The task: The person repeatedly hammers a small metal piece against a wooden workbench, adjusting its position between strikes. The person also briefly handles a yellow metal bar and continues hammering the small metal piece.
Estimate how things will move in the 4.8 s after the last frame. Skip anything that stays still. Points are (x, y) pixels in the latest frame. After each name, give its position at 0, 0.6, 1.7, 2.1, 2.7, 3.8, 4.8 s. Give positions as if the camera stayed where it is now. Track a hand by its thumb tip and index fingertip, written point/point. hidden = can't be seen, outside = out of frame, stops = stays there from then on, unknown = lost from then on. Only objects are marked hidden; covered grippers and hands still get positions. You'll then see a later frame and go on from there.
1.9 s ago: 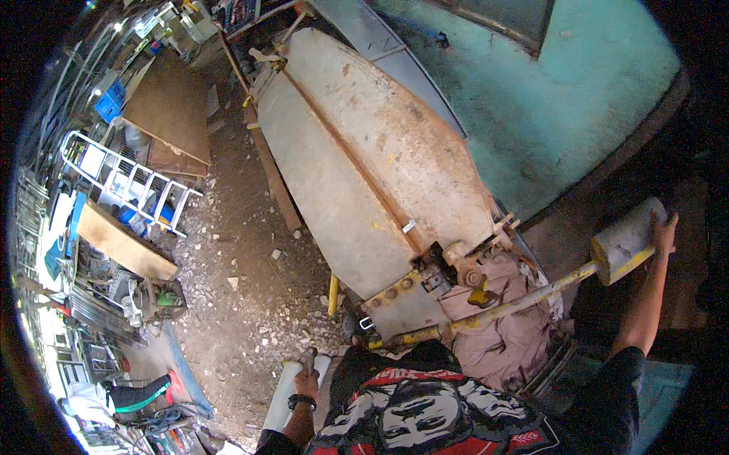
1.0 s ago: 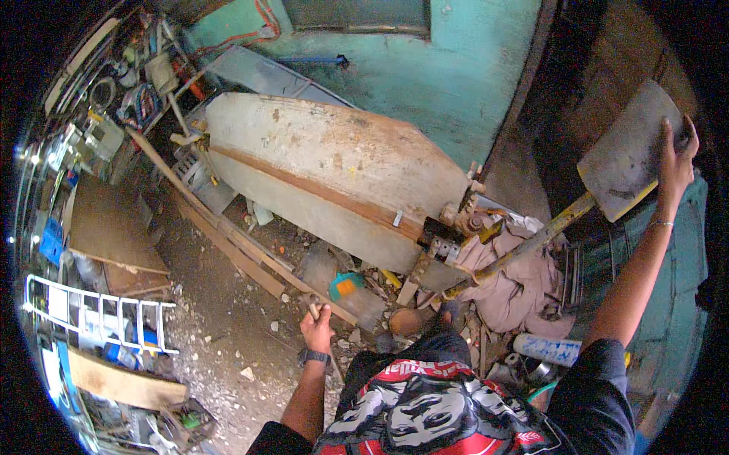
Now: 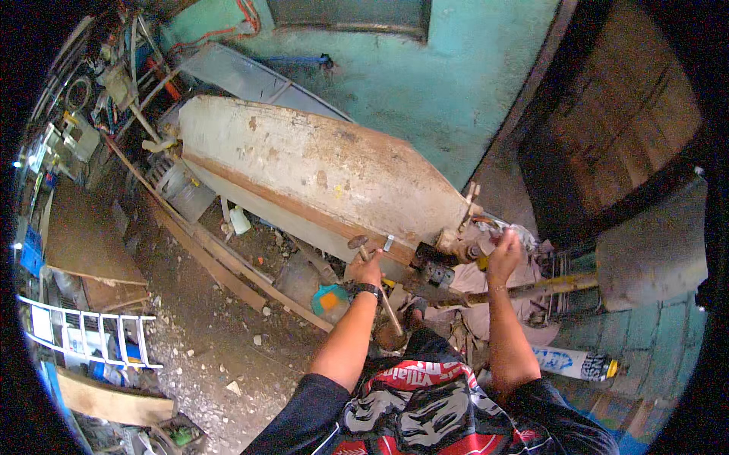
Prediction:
ball-peen hammer with wooden handle: (377, 282) (383, 287) (313, 308) (290, 339) (284, 349) (267, 352) (258, 350)
small bent metal strip: (388, 242) (389, 247) (292, 251) (269, 291) (286, 312) (255, 324) (241, 315)
short yellow metal lever: (483, 260) (485, 210) (480, 201) stops
left hand: (377, 250)/(373, 249) (386, 266)/(379, 271) (290, 264)/(302, 267) (270, 286)/(278, 289) (293, 313)/(290, 291) (265, 314)/(265, 300) (248, 311)/(251, 298)
right hand: (512, 226)/(511, 225) (501, 178)/(496, 186) (414, 154)/(404, 150) (284, 269)/(278, 267) (310, 272)/(306, 273) (285, 286)/(281, 272) (286, 279)/(274, 262)

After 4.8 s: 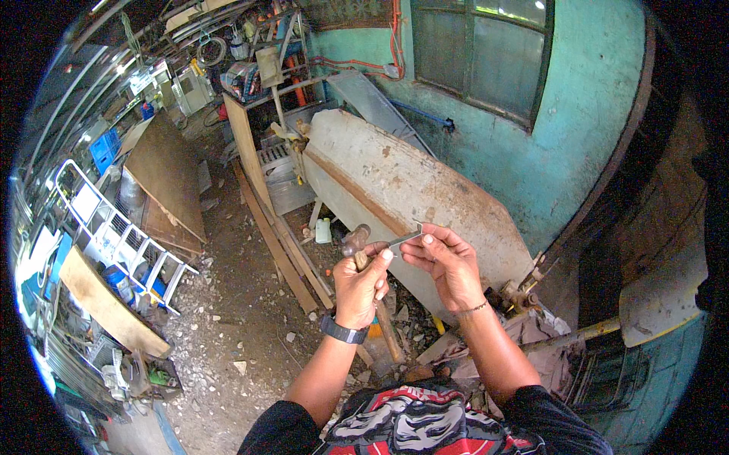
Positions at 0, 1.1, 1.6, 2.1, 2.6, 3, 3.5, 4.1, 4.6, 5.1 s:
ball-peen hammer with wooden handle: (372, 289) (384, 287) (410, 271) (447, 263) (496, 259) (515, 253) (534, 252) (533, 262) (530, 248) (536, 246)
small bent metal strip: (404, 239) (411, 236) (431, 220) (460, 218) (495, 226) (490, 234) (486, 221) (497, 225) (499, 221) (501, 217)
left hand: (387, 253)/(388, 249) (394, 252)/(396, 247) (420, 234)/(423, 236) (456, 228)/(456, 230) (484, 229)/(484, 228) (490, 235)/(491, 228) (485, 225)/(483, 217) (496, 230)/(497, 221) (504, 225)/(501, 219) (502, 218)/(501, 212)
right hand: (430, 237)/(421, 228) (434, 229)/(426, 223) (456, 221)/(451, 215) (452, 270)/(459, 251) (494, 255)/(481, 251) (514, 242)/(501, 242) (532, 244)/(524, 243) (530, 254)/(524, 253) (526, 244)/(526, 242) (534, 239)/(532, 237)

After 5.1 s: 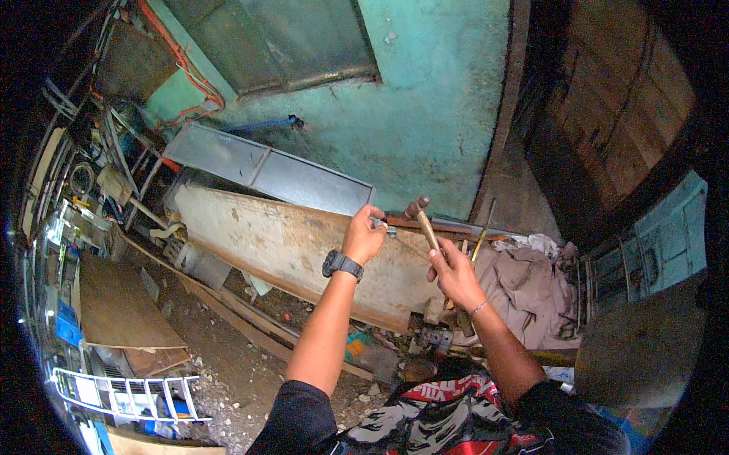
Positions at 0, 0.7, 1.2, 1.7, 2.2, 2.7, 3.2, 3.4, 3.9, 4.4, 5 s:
ball-peen hammer with wooden handle: (440, 255) (449, 271) (457, 275) (450, 276) (447, 274) (446, 276) (442, 257) (418, 264) (414, 274) (457, 284) (444, 285)
small bent metal strip: (384, 226) (399, 255) (405, 250) (408, 251) (410, 252) (409, 251) (394, 250) (382, 261) (372, 269) (415, 251) (415, 254)
left hand: (384, 228)/(381, 219) (398, 270)/(405, 249) (407, 257)/(400, 250) (410, 256)/(407, 257) (411, 254)/(410, 258) (408, 252)/(406, 252) (383, 264)/(382, 252) (371, 278)/(370, 265) (375, 277)/(370, 272) (414, 253)/(414, 260) (415, 256)/(414, 262)
right hand: (432, 251)/(431, 240) (442, 267)/(440, 256) (450, 270)/(449, 258) (443, 278)/(445, 265) (443, 273)/(449, 253) (444, 278)/(448, 260) (423, 249)/(431, 245) (391, 264)/(405, 251) (396, 272)/(406, 266) (445, 279)/(450, 279) (438, 285)/(446, 273)

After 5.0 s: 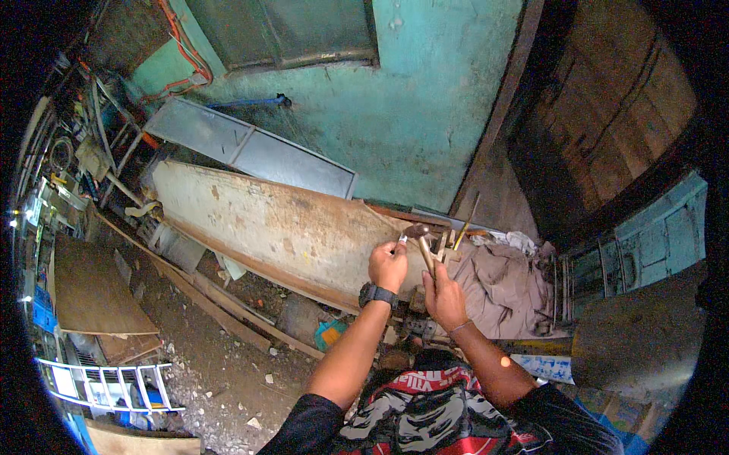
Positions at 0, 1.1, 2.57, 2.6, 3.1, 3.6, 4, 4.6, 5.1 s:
ball-peen hammer with wooden handle: (433, 273) (402, 271) (381, 317) (382, 315) (430, 296) (441, 295) (432, 284) (407, 279) (387, 293)
small bent metal strip: (402, 241) (349, 282) (329, 293) (329, 292) (347, 249) (360, 255) (363, 277) (355, 284) (321, 292)
left hand: (402, 243)/(400, 250) (345, 299)/(321, 272) (332, 305)/(319, 273) (333, 302)/(320, 271) (354, 263)/(345, 244) (366, 265)/(358, 245) (368, 283)/(367, 262) (339, 298)/(341, 277) (302, 308)/(291, 282)
right hand: (427, 273)/(435, 261) (372, 270)/(385, 253) (356, 308)/(359, 285) (359, 306)/(363, 284) (410, 288)/(416, 272) (423, 285)/(428, 273) (411, 275)/(417, 258) (379, 277)/(387, 255) (349, 293)/(369, 263)

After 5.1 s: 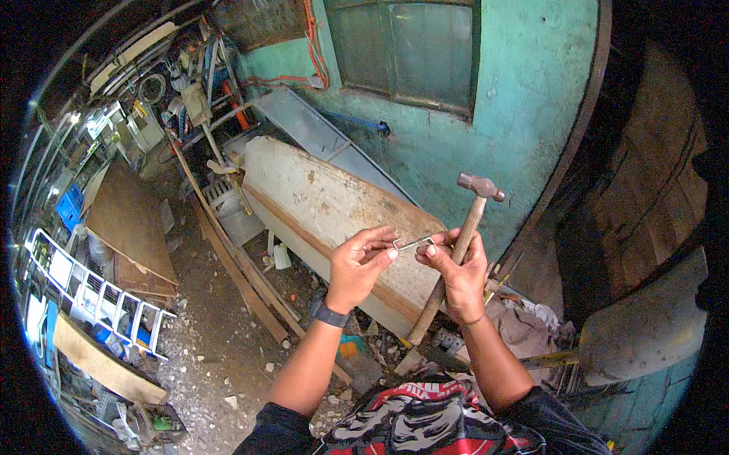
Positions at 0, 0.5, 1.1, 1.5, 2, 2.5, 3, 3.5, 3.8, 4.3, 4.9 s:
ball-peen hammer with wooden handle: (457, 257) (458, 269) (455, 274) (470, 293) (480, 294) (466, 279) (477, 269) (476, 265) (465, 277) (467, 273) (471, 270)
small bent metal strip: (412, 243) (421, 248) (425, 248) (441, 246) (448, 250) stops
left hand: (393, 251)/(392, 231) (401, 246)/(403, 230) (416, 250)/(419, 238) (438, 246)/(439, 248) (443, 251)/(441, 254) (440, 253)/(434, 253) stops
right hand: (433, 248)/(450, 234) (437, 256)/(455, 243) (436, 263)/(451, 252) (459, 279)/(468, 277) (468, 287)/(474, 286) (458, 278)/(465, 279) (467, 269)/(472, 265) (468, 268)/(473, 264) (460, 274)/(465, 266) (461, 275)/(470, 264) (464, 274)/(473, 263)

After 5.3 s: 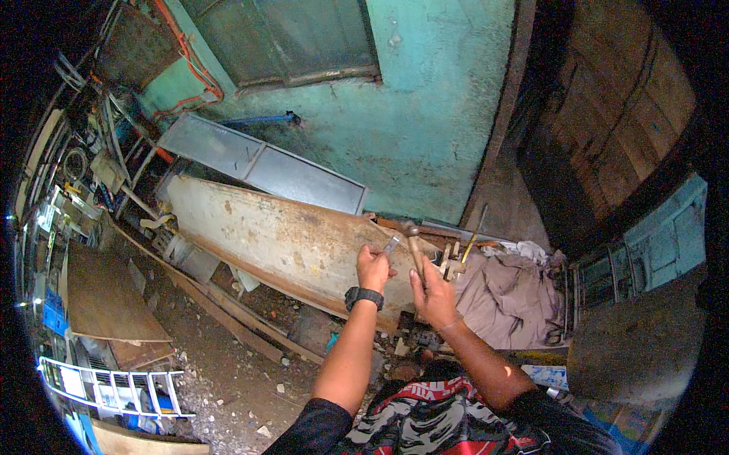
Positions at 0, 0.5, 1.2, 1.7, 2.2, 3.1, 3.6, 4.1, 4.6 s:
ball-peen hammer with wooden handle: (420, 271) (416, 277) (443, 266) (432, 256) (375, 316) (334, 389) (327, 405) (319, 414) (312, 418)
small bent metal strip: (391, 246) (389, 248) (403, 214) (385, 260) (328, 326) (278, 384) (269, 401) (256, 410) (264, 413)
left hand: (386, 252)/(382, 252) (385, 253)/(382, 253) (401, 229)/(398, 226) (376, 272)/(378, 266) (310, 353)/(317, 328) (280, 402)/(265, 376) (266, 419)/(250, 392) (251, 428)/(235, 401) (272, 432)/(258, 412)
right hand: (413, 276)/(420, 257) (411, 278)/(419, 260) (433, 270)/(440, 258) (408, 252)/(412, 231) (343, 313)/(351, 278) (293, 387)/(301, 348) (286, 403)/(293, 365) (281, 412)/(282, 378) (272, 417)/(272, 379)

